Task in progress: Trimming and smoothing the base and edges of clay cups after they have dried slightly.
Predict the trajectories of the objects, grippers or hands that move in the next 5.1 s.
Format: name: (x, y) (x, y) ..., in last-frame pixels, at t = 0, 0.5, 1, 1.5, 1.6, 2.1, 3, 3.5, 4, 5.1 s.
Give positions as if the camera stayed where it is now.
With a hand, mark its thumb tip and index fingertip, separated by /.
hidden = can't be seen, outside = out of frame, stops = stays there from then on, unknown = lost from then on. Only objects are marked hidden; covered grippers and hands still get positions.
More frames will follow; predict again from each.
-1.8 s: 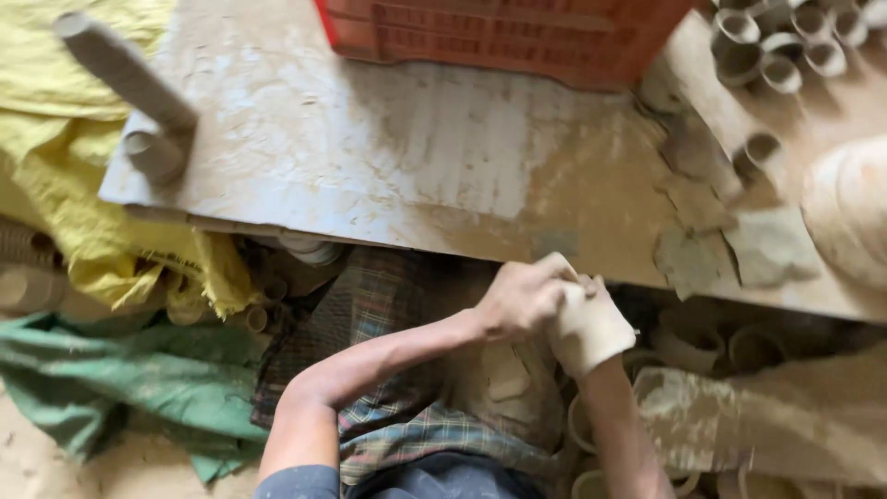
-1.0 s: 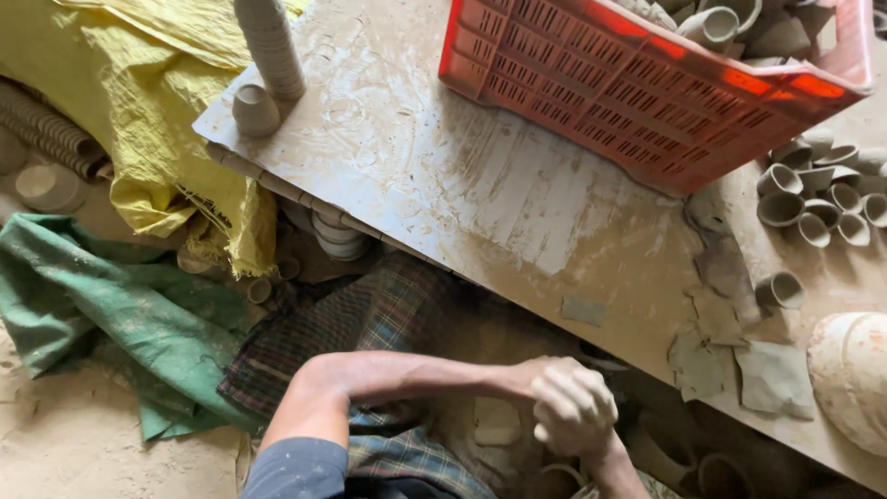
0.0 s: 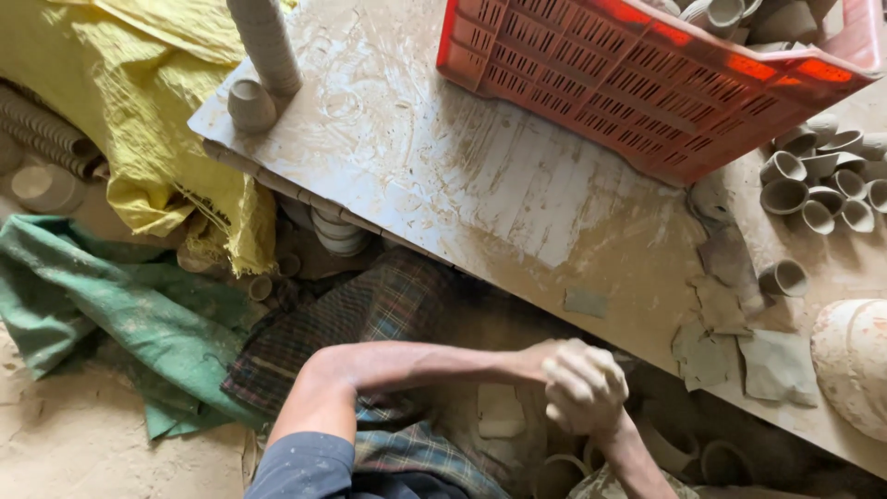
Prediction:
small ribbed clay cup: hidden hidden hidden hidden (586, 354) (575, 355) (571, 374) (561, 365) (575, 390) (564, 370)
beige sanding sheet: (608, 407) (612, 406) (622, 405) (632, 404) (627, 409) (627, 409) (609, 393) (600, 392) (603, 417) (582, 379)
left hand: (606, 366)/(603, 366) (577, 427)/(602, 390) (608, 387)/(615, 372) (602, 374)/(600, 347) (600, 341)/(597, 344) (578, 318)/(588, 350) (575, 345)/(588, 355) (567, 341)/(574, 350) (573, 393)/(581, 368) (561, 377)/(568, 354)
right hand: (574, 400)/(579, 362) (660, 371)/(627, 348) (652, 351)/(618, 339) (661, 359)/(651, 372) (658, 364)/(646, 374) (668, 368)/(653, 376) (637, 368)/(627, 361) (646, 373)/(621, 374) (629, 380)/(613, 384) (603, 380)/(589, 340)

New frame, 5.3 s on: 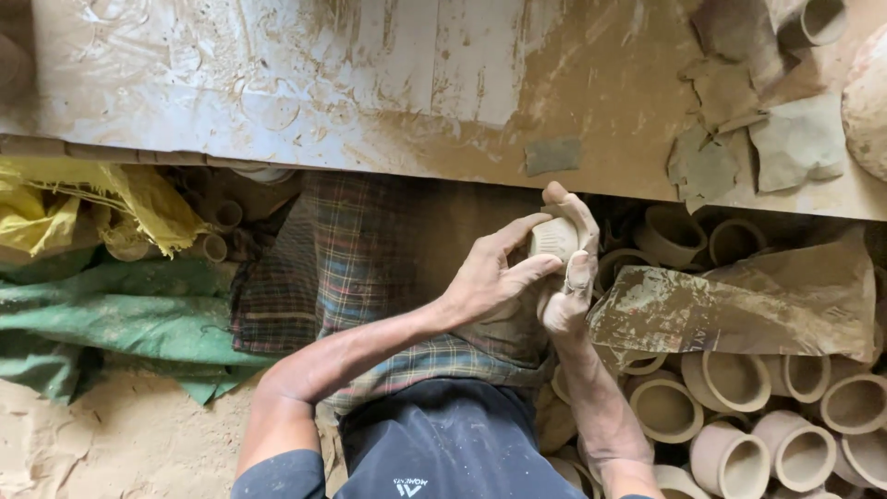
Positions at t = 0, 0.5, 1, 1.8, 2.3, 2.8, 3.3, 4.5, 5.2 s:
small ribbed clay cup: (553, 241) (576, 242) (577, 256) (566, 237) (572, 248) (561, 231) (580, 237) (566, 260) (594, 263)
beige sanding sheet: (575, 238) (602, 232) (604, 255) (591, 258) (602, 250) (605, 237) (612, 246) (580, 271) (635, 271)
left hand: (554, 266)/(553, 218) (550, 270)/(573, 225) (561, 284)/(572, 228) (564, 257)/(563, 208) (574, 278)/(581, 220) (559, 258)/(560, 207) (576, 269)/(579, 207) (560, 280)/(572, 235) (560, 267)/(566, 236)
right hand: (587, 254)/(569, 197) (610, 253)/(598, 208) (602, 279)/(595, 224) (583, 244)/(604, 211) (609, 243)/(601, 200) (634, 229)/(602, 189) (629, 236)/(606, 188) (573, 296)/(590, 219) (613, 274)/(599, 232)

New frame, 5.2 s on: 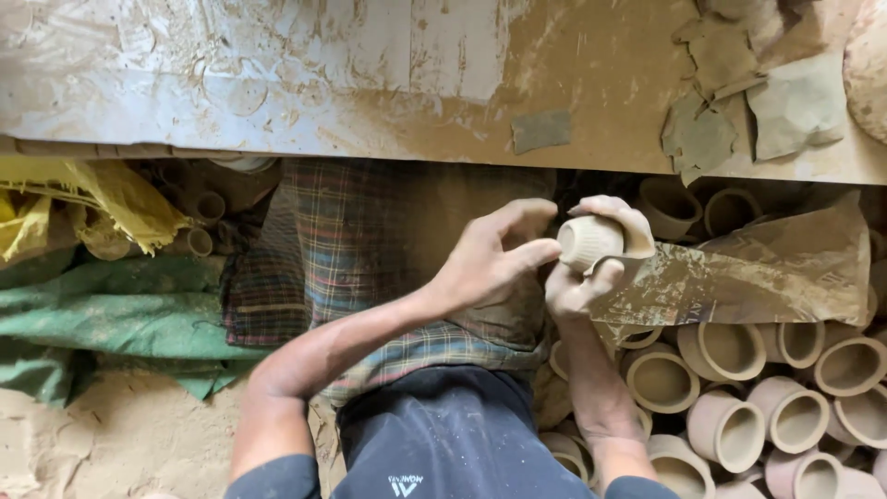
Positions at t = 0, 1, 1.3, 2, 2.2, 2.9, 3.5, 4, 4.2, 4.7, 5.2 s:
small ribbed clay cup: (589, 243) (574, 243) (582, 241) (569, 237) (581, 249) (564, 224) (580, 231) (584, 231) (586, 243) (572, 230) (588, 232)
beige sanding sheet: (632, 249) (610, 248) (616, 232) (604, 235) (615, 251) (590, 231) (617, 234) (623, 238) (625, 238) (607, 235) (631, 222)
left hand: (553, 248)/(559, 214) (564, 261)/(570, 226) (535, 279)/(577, 242) (567, 261)/(563, 218) (568, 286)/(577, 225) (558, 255)/(575, 199) (569, 259)/(575, 202) (577, 248)/(579, 213) (562, 277)/(575, 216) (566, 247)/(569, 213) (559, 254)/(579, 218)
right hand: (608, 254)/(594, 209) (587, 277)/(596, 219) (615, 264)/(599, 213) (595, 269)/(595, 209) (603, 292)/(607, 222) (619, 245)/(597, 182) (607, 258)/(597, 200) (609, 262)/(605, 208) (624, 268)/(608, 217) (606, 274)/(596, 217) (631, 252)/(613, 201)

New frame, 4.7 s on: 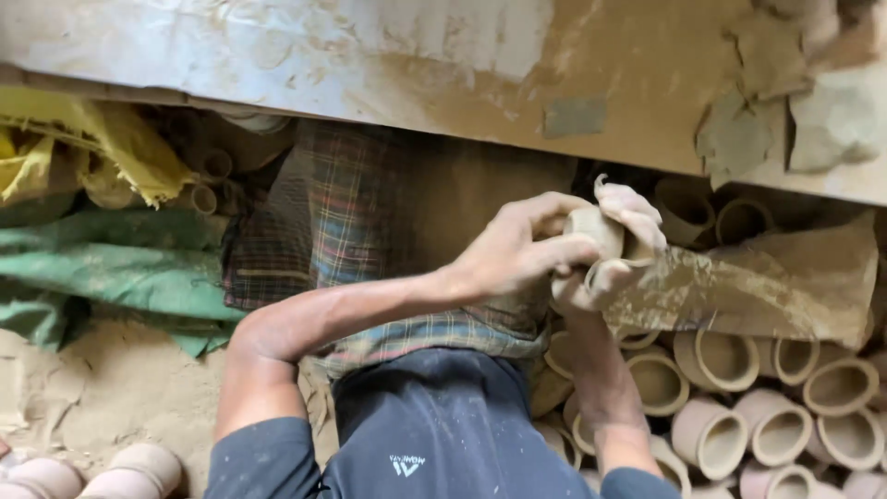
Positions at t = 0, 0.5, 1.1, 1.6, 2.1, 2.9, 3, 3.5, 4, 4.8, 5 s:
small ribbed clay cup: (593, 234) (610, 238) (619, 232) (604, 235) (560, 192) (532, 214) (536, 212) (460, 209) (416, 61) (429, 66) (429, 66)
beige sanding sheet: (633, 244) (659, 232) (662, 222) (635, 227) (597, 219) (602, 234) (600, 239) (619, 237) (604, 234) (591, 215) (597, 232)
left hand: (586, 252)/(591, 217) (576, 258)/(602, 223) (570, 267)/(616, 232) (553, 263)/(596, 241) (548, 231)/(558, 165) (505, 198)/(538, 201) (539, 253)/(541, 198) (428, 176)/(478, 208) (427, 91)/(404, 35) outside outside
right hand: (629, 284)/(623, 224) (656, 264)/(642, 208) (664, 258)/(645, 209) (639, 255)/(620, 206) (669, 224)/(596, 167) (621, 256)/(626, 217) (620, 258)/(629, 214) (635, 259)/(637, 234) (624, 255)/(631, 225) (583, 246)/(610, 227) (615, 247)/(619, 228)

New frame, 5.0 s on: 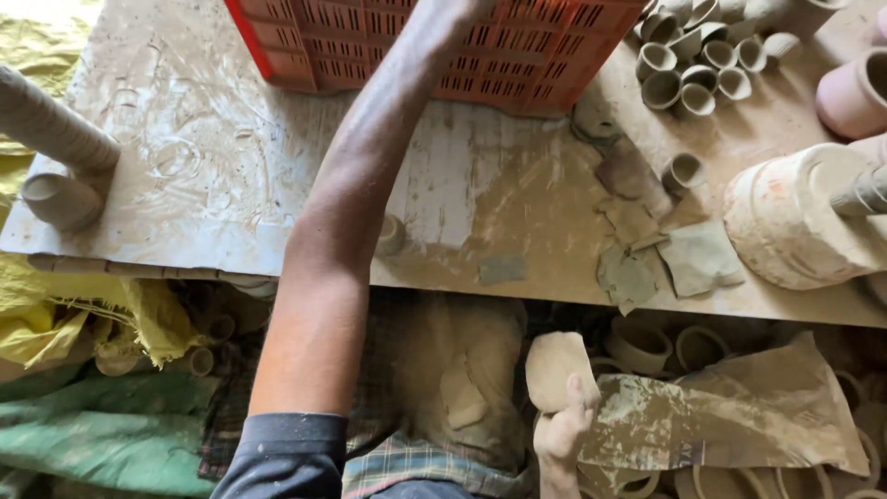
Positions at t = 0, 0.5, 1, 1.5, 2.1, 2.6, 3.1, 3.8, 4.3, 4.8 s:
beige sanding sheet: (559, 370) (550, 361) (545, 367) (548, 354) (543, 339) (548, 361) (536, 349) (535, 328) (522, 344) (529, 357)
small ribbed clay cup: hidden (502, 239) (496, 331) (517, 333) (518, 375) (496, 336) (509, 341) (491, 334) (501, 325) (495, 310)
left hand: (546, 39)/outside (479, 216)/(510, 213) (477, 329)/(501, 325) (526, 372)/(525, 353) (515, 390)/(520, 381) (476, 334)/(496, 330) (514, 367)/(506, 361) (467, 327)/(490, 326) (494, 351)/(504, 334) (484, 329)/(490, 314)
right hand: (575, 383)/(578, 366) (561, 376)/(567, 357) (571, 381)/(562, 352) (569, 369)/(534, 335) (565, 350)/(529, 326) (539, 379)/(537, 358) (517, 373)/(526, 312) (563, 339)/(539, 300) (508, 376)/(526, 313) (516, 380)/(539, 323)

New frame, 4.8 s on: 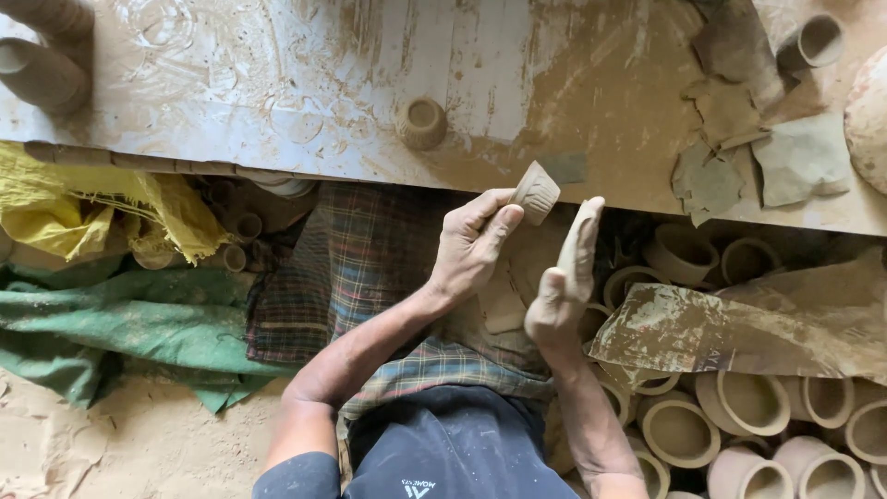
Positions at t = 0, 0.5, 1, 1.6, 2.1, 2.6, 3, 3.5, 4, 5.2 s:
beige sanding sheet: (574, 247) (543, 234) (579, 196) (569, 218) (575, 200) (596, 218) (569, 219) (566, 221) (586, 236) (553, 233)
small ribbed clay cup: (535, 193) (531, 184) (553, 236) (537, 221) (540, 225) (529, 214) (538, 225) (535, 244) (516, 211) (508, 195)
left hand: (521, 215)/(529, 198) (530, 226)/(532, 209) (546, 266)/(548, 248) (532, 248)/(534, 236) (534, 264)/(537, 244) (508, 224)/(526, 223) (539, 268)/(551, 248) (525, 279)/(531, 262) (503, 223)/(522, 220) (487, 188)/(508, 194)
right hand: (559, 272)/(587, 208) (536, 267)/(559, 194) (602, 209)/(578, 155) (554, 237)/(568, 179) (588, 225)/(566, 190) (617, 238)/(611, 194) (558, 245)/(573, 181) (564, 236)/(557, 186) (572, 252)/(592, 195) (532, 249)/(554, 195)

